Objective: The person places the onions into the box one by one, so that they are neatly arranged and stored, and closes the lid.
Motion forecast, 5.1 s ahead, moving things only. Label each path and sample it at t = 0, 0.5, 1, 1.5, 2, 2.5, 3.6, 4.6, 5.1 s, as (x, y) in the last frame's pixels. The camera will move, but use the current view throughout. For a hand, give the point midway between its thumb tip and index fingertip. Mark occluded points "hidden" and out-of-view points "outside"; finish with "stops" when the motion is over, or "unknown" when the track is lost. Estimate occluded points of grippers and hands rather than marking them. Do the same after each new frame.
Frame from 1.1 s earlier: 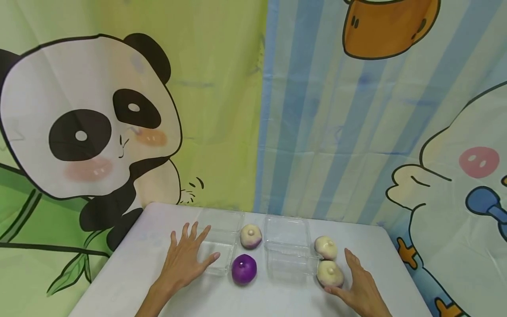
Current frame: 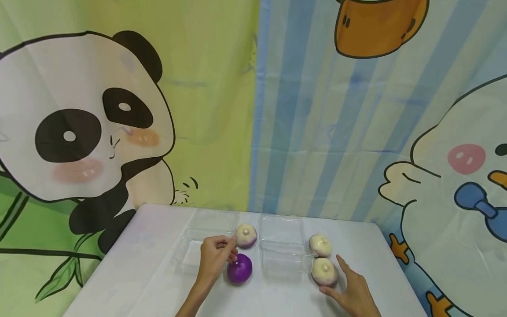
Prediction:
white and purple onion: (324, 272) (324, 272) (324, 272) (324, 272) (323, 271) (325, 272) (332, 274) (339, 275) (335, 272)
left hand: (234, 245) (254, 246) (260, 250) (262, 255) (261, 261) (261, 266) (263, 273) stops
right hand: (327, 275) (325, 273) (327, 274) (326, 273) (324, 273) (322, 274) (331, 275) (339, 275) (335, 273)

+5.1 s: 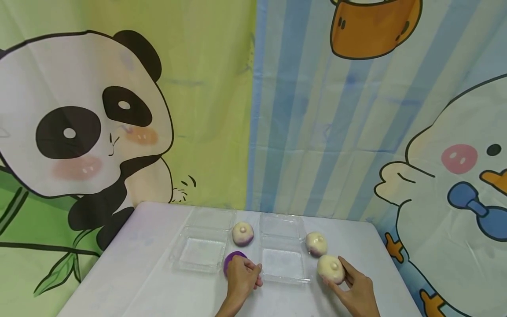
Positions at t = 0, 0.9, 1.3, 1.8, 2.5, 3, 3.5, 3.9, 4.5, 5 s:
white and purple onion: (330, 269) (328, 268) (326, 268) (324, 268) (319, 267) (310, 266) (303, 266) (299, 265) (293, 263) (289, 262)
right hand: (331, 270) (327, 268) (325, 268) (323, 267) (317, 266) (308, 265) (302, 265) (298, 265) (292, 264) (287, 263)

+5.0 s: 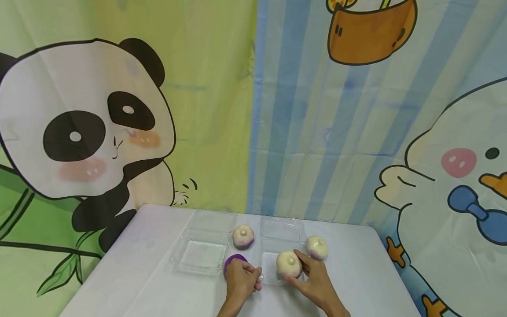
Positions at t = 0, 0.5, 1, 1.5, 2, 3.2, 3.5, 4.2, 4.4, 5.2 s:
white and purple onion: (289, 265) (284, 264) (280, 264) (277, 265) (275, 265) stops
right hand: (287, 265) (283, 264) (279, 264) (276, 264) (273, 266) (272, 267) (273, 267) (278, 264) (282, 261) (298, 250)

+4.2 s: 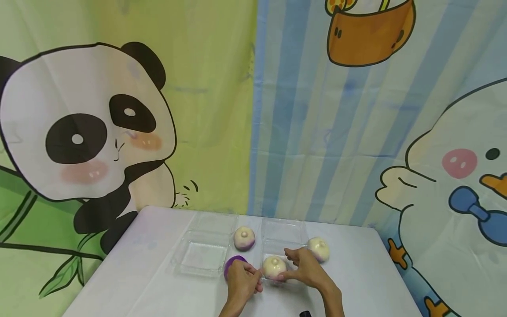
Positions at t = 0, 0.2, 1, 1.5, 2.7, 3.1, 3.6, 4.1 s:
right hand: (279, 266) (283, 262) (299, 251) (311, 248) (318, 247) stops

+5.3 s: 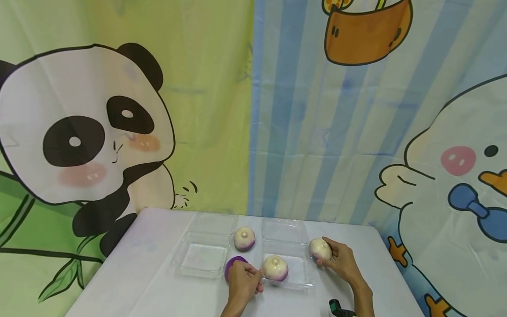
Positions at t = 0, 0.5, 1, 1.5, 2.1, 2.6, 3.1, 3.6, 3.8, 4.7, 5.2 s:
white and purple onion: (320, 250) (321, 250) (322, 249) (324, 250) (324, 251) (325, 254) (324, 254) (323, 255) (322, 256) (316, 258) (314, 258)

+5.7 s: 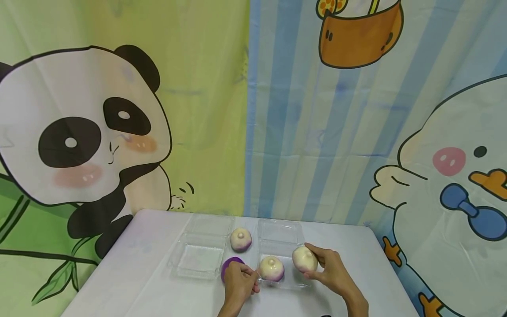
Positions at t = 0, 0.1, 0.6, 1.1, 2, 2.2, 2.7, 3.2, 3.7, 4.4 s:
white and purple onion: (305, 259) (303, 259) (300, 261) (298, 262) (296, 263) stops
right hand: (303, 261) (302, 261) (298, 262) (295, 263) (294, 265) stops

